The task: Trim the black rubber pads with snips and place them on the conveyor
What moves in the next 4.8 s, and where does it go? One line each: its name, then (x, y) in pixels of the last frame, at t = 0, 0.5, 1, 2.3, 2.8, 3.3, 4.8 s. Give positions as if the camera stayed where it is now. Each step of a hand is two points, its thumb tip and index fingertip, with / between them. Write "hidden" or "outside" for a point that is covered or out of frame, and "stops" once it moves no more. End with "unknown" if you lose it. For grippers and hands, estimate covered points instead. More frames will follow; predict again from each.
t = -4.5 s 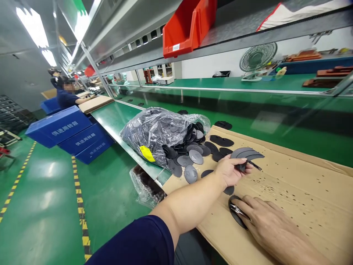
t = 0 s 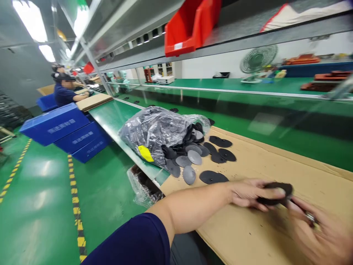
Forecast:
snips with cream handles: hidden (298, 212) (294, 214) (311, 219) outside outside outside
left hand: (283, 193)/(281, 190) (280, 194)/(283, 196) (278, 193)/(281, 183) (249, 223)/(243, 204) (240, 217)/(238, 203) (238, 215)/(235, 201) (236, 211)/(234, 198)

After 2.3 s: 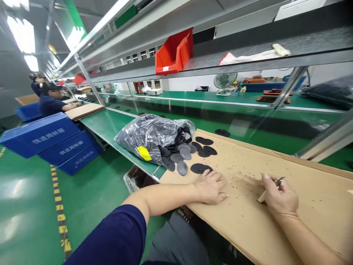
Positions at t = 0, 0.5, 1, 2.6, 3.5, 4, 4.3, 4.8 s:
snips with cream handles: (271, 188) (309, 219) outside (313, 226) (280, 179) (275, 178) (274, 177) (259, 172)
black oval rubber pad: (206, 169) (206, 169) (206, 169) (206, 169) hidden hidden hidden (229, 173)
left hand: (233, 197)/(228, 186) (226, 195)/(225, 186) (225, 194)/(223, 185) (223, 191)/(222, 183) unknown

